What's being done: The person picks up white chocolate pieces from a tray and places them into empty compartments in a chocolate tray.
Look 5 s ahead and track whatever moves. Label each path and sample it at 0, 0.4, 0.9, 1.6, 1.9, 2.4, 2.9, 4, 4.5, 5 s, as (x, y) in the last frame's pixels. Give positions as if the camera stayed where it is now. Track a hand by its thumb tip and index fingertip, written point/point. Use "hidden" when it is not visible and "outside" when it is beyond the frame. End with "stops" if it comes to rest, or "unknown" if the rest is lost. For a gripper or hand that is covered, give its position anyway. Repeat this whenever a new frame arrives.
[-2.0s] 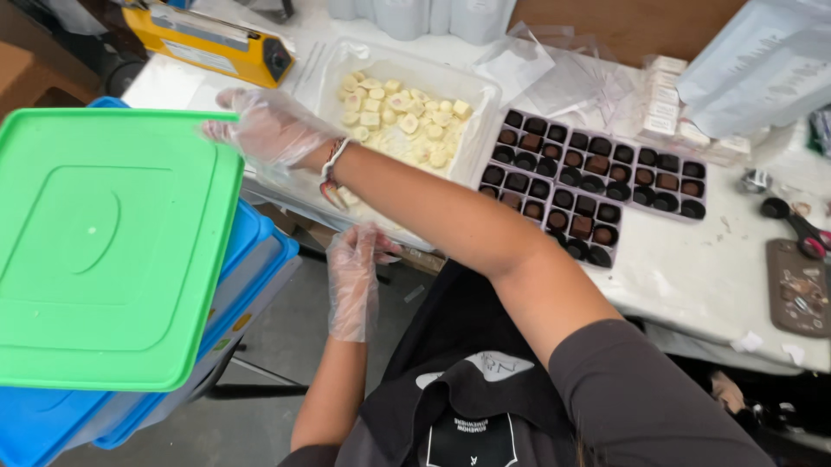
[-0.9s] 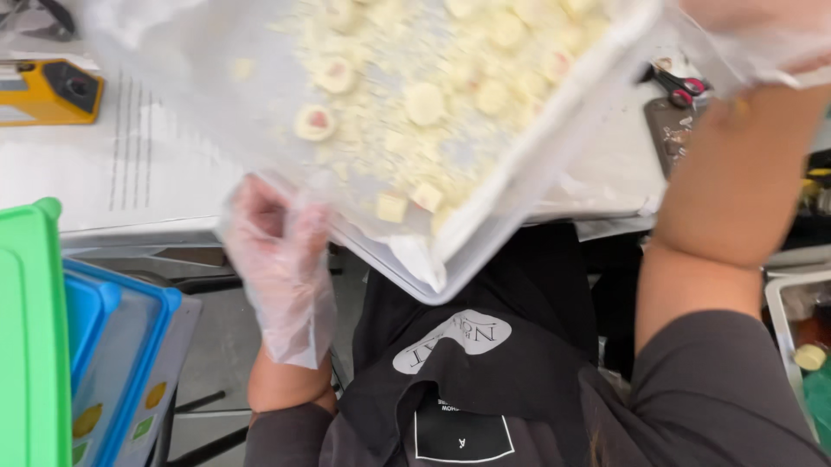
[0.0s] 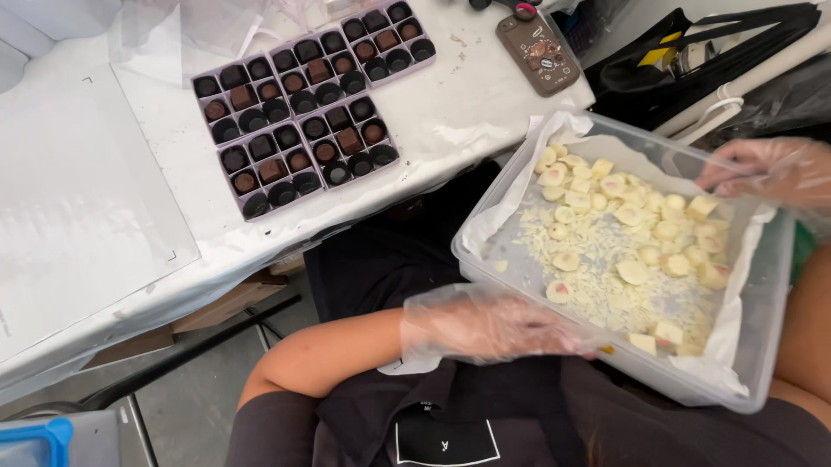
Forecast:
clear plastic tub of white chocolates: (626, 253) (611, 268) (544, 239) (523, 218) (519, 217) stops
small white chocolate piece: hidden hidden hidden hidden hidden hidden (479, 215) (514, 187) hidden hidden
left hand: (568, 344)/(590, 353) (458, 222)/(427, 248) (460, 239)/(447, 246) (439, 255)/(426, 258) (440, 257)/(419, 259) (443, 248)/(421, 253) (489, 231)/(474, 197) (481, 229)/(474, 196) (458, 219)/(449, 199) (457, 213)/(448, 201)
right hand: (724, 192)/(708, 177) (689, 203)/(678, 195) (579, 182)/(566, 170) (542, 170)/(535, 164) (505, 169)/(502, 168) (491, 190)/(490, 173) (473, 199)/(475, 198) (515, 190)/(510, 174) (543, 175)/(537, 175) (561, 169)/(575, 169)

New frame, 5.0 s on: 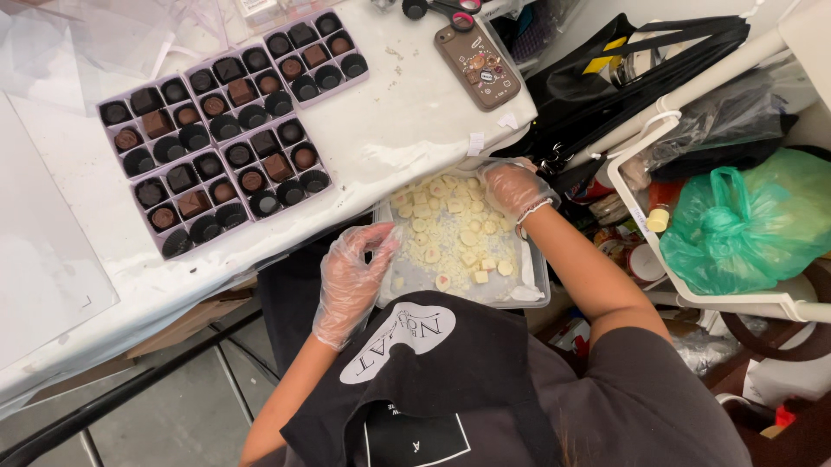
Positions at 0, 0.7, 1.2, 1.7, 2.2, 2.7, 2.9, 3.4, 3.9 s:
square white chocolate piece: hidden (470, 214) (445, 266) (443, 271) (442, 280) (439, 273) (432, 266) (437, 275) (432, 276)
left hand: (400, 240)/(390, 227) (401, 248)/(394, 234) (438, 266)/(437, 243) (457, 297)/(442, 248) (444, 295)/(443, 262) (442, 287)/(438, 255) (435, 280)/(432, 250) (434, 284)/(432, 254) (430, 287)/(429, 260)
right hand: (526, 169)/(539, 169) (475, 234)/(471, 215) (455, 277)/(457, 254) (452, 276)/(454, 260) (454, 278)/(456, 266) (450, 285)/(449, 260) (440, 277)/(443, 256) (444, 269)/(444, 260) (453, 273)/(443, 263)

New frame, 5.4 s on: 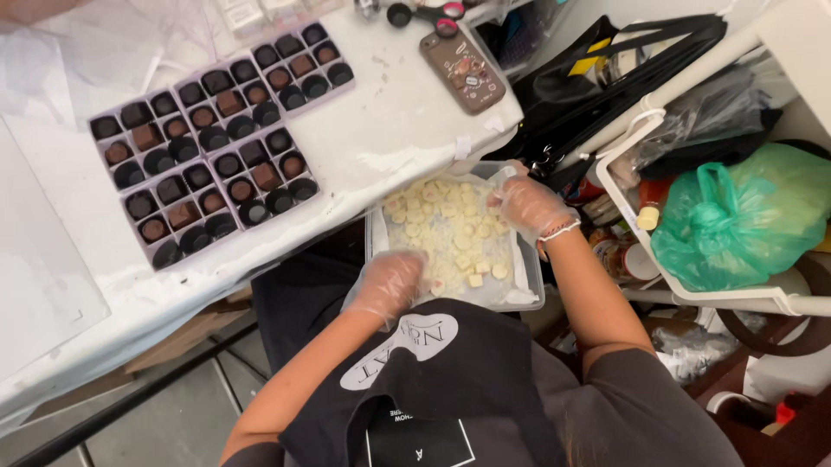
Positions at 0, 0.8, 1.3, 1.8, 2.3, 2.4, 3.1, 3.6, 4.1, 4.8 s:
round white chocolate piece: hidden hidden hidden (404, 219) (417, 254) (416, 254) (407, 249) (419, 252) (411, 250) (406, 246)
left hand: (423, 275)/(419, 268) (396, 263)/(398, 256) (380, 257)/(374, 248) (377, 259)/(375, 250) (423, 265)/(409, 248) (423, 268)/(408, 248) (423, 265)/(406, 240) (429, 263)/(418, 248) (418, 257)/(409, 240) (420, 256)/(412, 240)
right hand: (491, 201)/(493, 205) (428, 209)/(427, 211) (401, 220)/(404, 216) (409, 222)/(413, 218) (422, 249)/(422, 246) (428, 241)/(425, 242) (425, 245)/(423, 231) (416, 242)/(419, 244) (422, 241)/(417, 231) (432, 236)/(435, 231)

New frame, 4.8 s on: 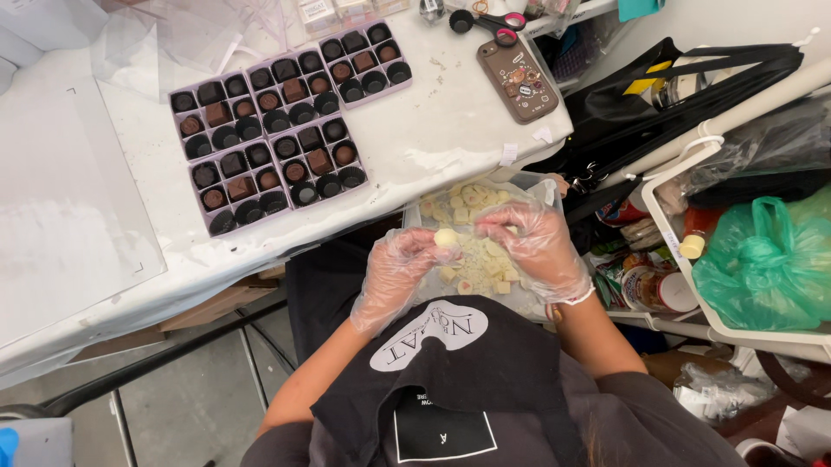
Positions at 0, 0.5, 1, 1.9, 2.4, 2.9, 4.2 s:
round white chocolate piece: (445, 239) (450, 243) (445, 238) (455, 254) (444, 258) (458, 258) (443, 243)
left hand: (458, 250)/(451, 233) (460, 256)/(450, 236) (457, 249)/(448, 230) (469, 266)/(464, 251) (464, 277)/(466, 277) (478, 266)/(469, 290) (452, 257)/(439, 231)
right hand: (472, 232)/(476, 227) (453, 240)/(452, 235) (468, 234)/(468, 234) (460, 238)/(457, 242) (456, 242)/(451, 252) (455, 267)/(453, 248) (447, 245)/(445, 230)

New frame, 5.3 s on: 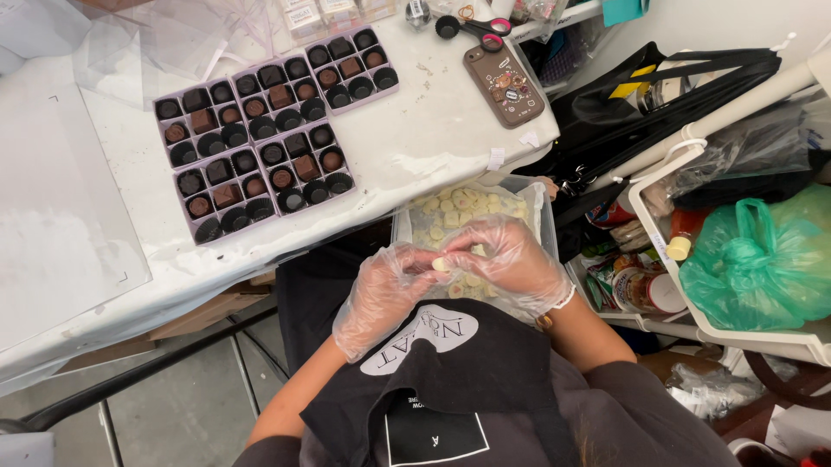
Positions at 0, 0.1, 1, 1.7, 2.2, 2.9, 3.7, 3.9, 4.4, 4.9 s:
round white chocolate piece: (441, 263) (441, 264) (440, 267) (436, 253) (439, 252) (442, 260) (437, 256) (437, 252) (438, 243) (402, 199)
left hand: (449, 274)/(439, 257) (451, 275)/(442, 260) (451, 271)/(443, 259) (447, 262)/(440, 247) (452, 267)/(448, 249) (443, 269)/(445, 257) (446, 266)/(440, 266) (448, 266)/(442, 266) (422, 261)/(420, 269) (350, 240)/(323, 208)
right hand: (446, 256)/(440, 251) (443, 258)/(439, 252) (436, 257)/(434, 257) (441, 251)/(441, 245) (459, 243)/(460, 237) (449, 251)/(441, 251) (466, 252)/(447, 240) (449, 275)/(430, 257) (436, 259)/(429, 232) (398, 218)/(393, 183)

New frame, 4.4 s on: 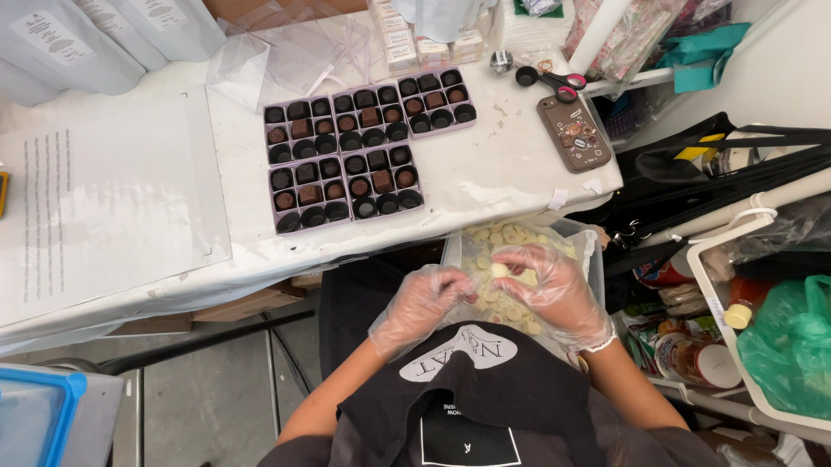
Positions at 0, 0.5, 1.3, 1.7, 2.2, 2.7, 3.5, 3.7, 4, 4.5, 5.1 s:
round white chocolate piece: (500, 270) (475, 224) (405, 198) stops
left hand: (479, 286)/(476, 293) (419, 254)/(401, 222) (436, 258)/(405, 213) (436, 256)/(404, 213) (444, 261)/(410, 214) (453, 287)/(448, 247) (508, 301)/(505, 257) (511, 295)/(507, 258) (517, 297)/(509, 262) (518, 293)/(516, 256) (507, 281)/(505, 269)
right hand: (495, 285)/(493, 258) (469, 241)/(469, 208) (410, 201)/(392, 185) (407, 199)/(395, 200) (485, 237)/(484, 229) (489, 243)/(495, 243) (504, 287)/(496, 258) (505, 287)/(504, 265) (512, 287)/(515, 269) (524, 288)/(533, 264) (510, 286)/(520, 272)

